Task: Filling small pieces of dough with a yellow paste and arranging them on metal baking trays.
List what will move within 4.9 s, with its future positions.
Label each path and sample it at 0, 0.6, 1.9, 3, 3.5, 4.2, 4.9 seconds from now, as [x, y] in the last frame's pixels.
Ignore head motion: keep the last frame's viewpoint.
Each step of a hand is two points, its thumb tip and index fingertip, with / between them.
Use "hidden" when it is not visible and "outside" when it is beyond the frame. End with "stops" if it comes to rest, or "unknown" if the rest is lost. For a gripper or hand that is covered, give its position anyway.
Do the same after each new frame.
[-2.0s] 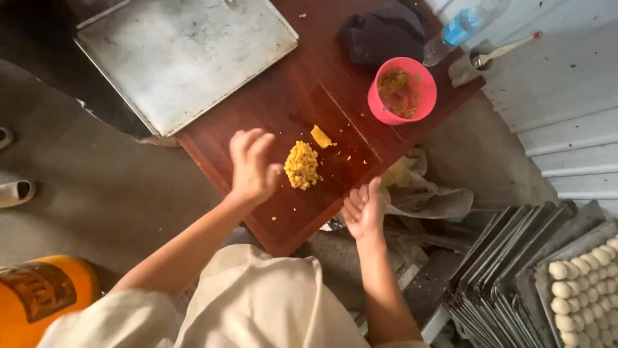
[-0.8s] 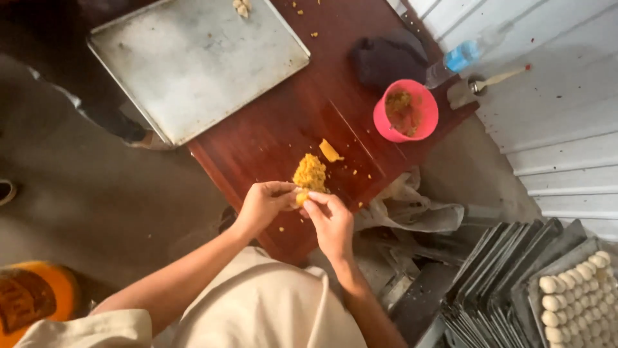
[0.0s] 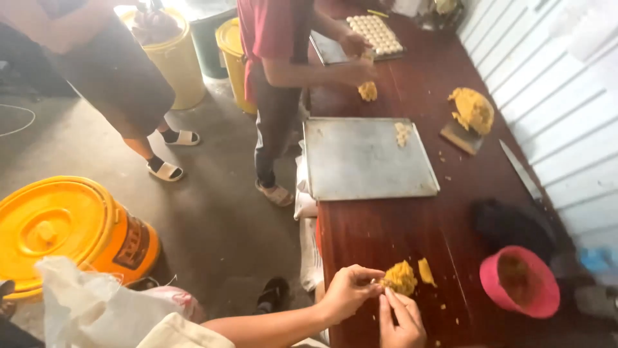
small pale dough ball: [384, 286] [393, 315] [416, 325] outside [393, 347] [355, 309] outside
small lump of yellow filling: [384, 304] [392, 317] hidden hidden hidden hidden hidden
left hand: [381, 286]/[383, 277] [388, 312]/[391, 309] [391, 327]/[404, 315] [393, 346]/[399, 341] [377, 339]/[382, 335] [352, 306]/[356, 291] [341, 321]/[357, 300]
right hand: [388, 297]/[392, 290] [395, 322]/[400, 320] [403, 334]/[412, 321] outside outside/[395, 338] outside outside

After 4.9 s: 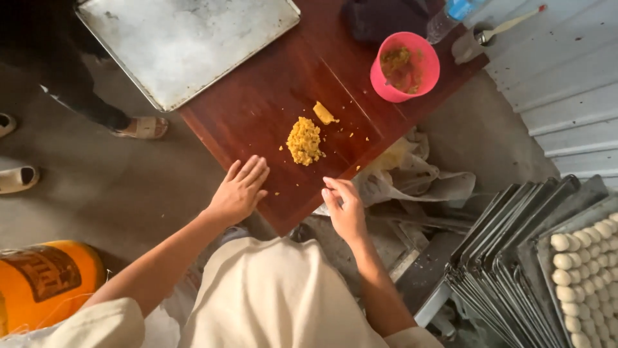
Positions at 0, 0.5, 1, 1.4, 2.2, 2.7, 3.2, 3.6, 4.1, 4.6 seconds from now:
small pale dough ball: [301, 187] [329, 199] [611, 310] [585, 291] hidden hidden [586, 283] stops
left hand: [264, 190]/[265, 164] [312, 203]/[328, 169] [352, 205]/[365, 174] [364, 207]/[376, 179] [352, 186]/[354, 170] [330, 176]/[336, 161] [328, 200]/[337, 186] [378, 234]/[389, 222] [380, 246]/[389, 234] [379, 248]/[384, 237]
right hand: [326, 191]/[326, 179] [329, 204]/[337, 186] [602, 293]/[613, 291] [578, 274]/[598, 273] [552, 259]/[568, 254] [544, 251]/[578, 253] outside outside outside outside

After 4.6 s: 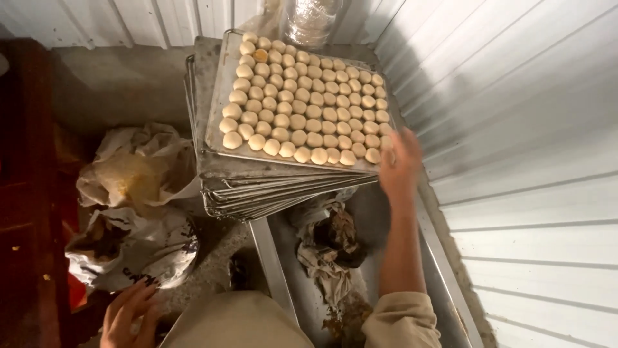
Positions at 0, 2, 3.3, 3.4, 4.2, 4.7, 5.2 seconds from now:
left hand: [156, 305]/[150, 291] [153, 329]/[149, 319] [129, 314]/[132, 300] [126, 313]/[129, 299] [130, 316]/[130, 299] [151, 317]/[151, 301] [153, 322]/[150, 310]
right hand: [387, 149]/[393, 133] [381, 85]/[379, 64] [345, 166]/[348, 153] [346, 162]/[354, 145] [363, 128]/[364, 109] [381, 88]/[385, 76] [362, 68]/[367, 62]

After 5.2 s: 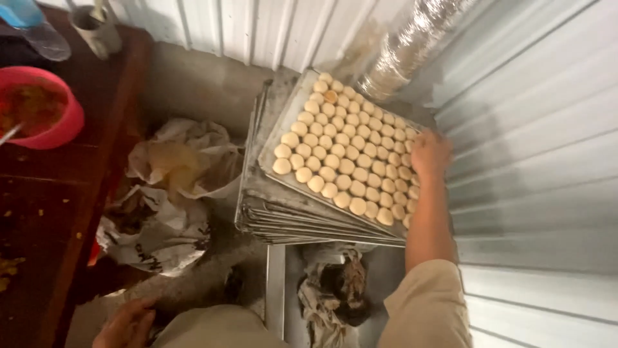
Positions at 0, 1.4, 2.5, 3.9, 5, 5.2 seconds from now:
short log of yellow paste: outside outside outside hidden outside [10, 214]
left hand: [152, 309]/[153, 296] [145, 314]/[146, 301] [145, 315]/[145, 304] [159, 279]/[168, 266] outside [13, 221]/[11, 206]
right hand: [423, 134]/[429, 130] [350, 100]/[357, 90] [327, 83]/[337, 73] [397, 263]/[397, 254] [143, 264]/[144, 259] [118, 282]/[125, 276]

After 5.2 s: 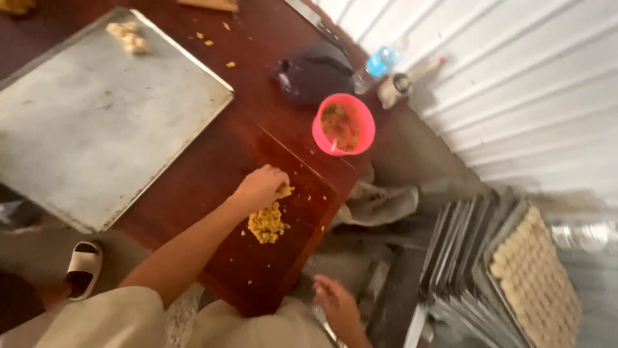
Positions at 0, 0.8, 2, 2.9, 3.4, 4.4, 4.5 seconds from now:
small pale dough ball: hidden hidden [124, 59] [181, 326] [192, 318] [193, 302] [190, 312]
small lump of yellow filling: hidden hidden hidden hidden [292, 225] [206, 313] [199, 317]
short log of yellow paste: [284, 190] hidden [265, 208] stops
left hand: [283, 195]/[285, 183] [290, 275]/[293, 273] [133, 61]/[121, 64] [175, 329]/[176, 317] [181, 324]/[187, 310] [188, 317]/[188, 291] [193, 329]/[188, 296]
right hand: [320, 284]/[317, 277] [296, 283]/[289, 272] unknown

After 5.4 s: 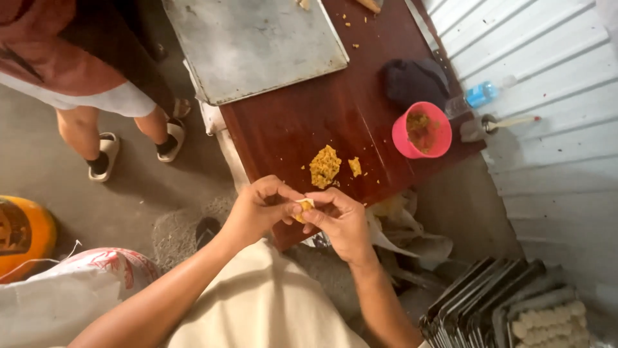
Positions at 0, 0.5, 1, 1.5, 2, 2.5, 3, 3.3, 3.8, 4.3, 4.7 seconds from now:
small pale dough ball: [305, 204] [303, 205] [302, 196] [299, 204] [316, 207] [316, 208] [300, 200] [300, 193] [319, 214] outside outside
left hand: [297, 206]/[298, 201] [294, 212]/[308, 193] [297, 206]/[298, 196] [294, 205]/[295, 200] [312, 211]/[310, 206] [310, 212]/[315, 208] [296, 201]/[293, 180] [297, 189]/[288, 161] [281, 191]/[288, 167] [341, 242]/[357, 230] [355, 273]/[366, 260]
right hand: [308, 210]/[309, 195] [313, 202]/[314, 197] [305, 210]/[304, 194] [304, 212]/[311, 185] [322, 210]/[319, 194] [327, 207]/[314, 197] [298, 211]/[306, 188] [296, 198]/[307, 182] [315, 218]/[323, 207] outside outside

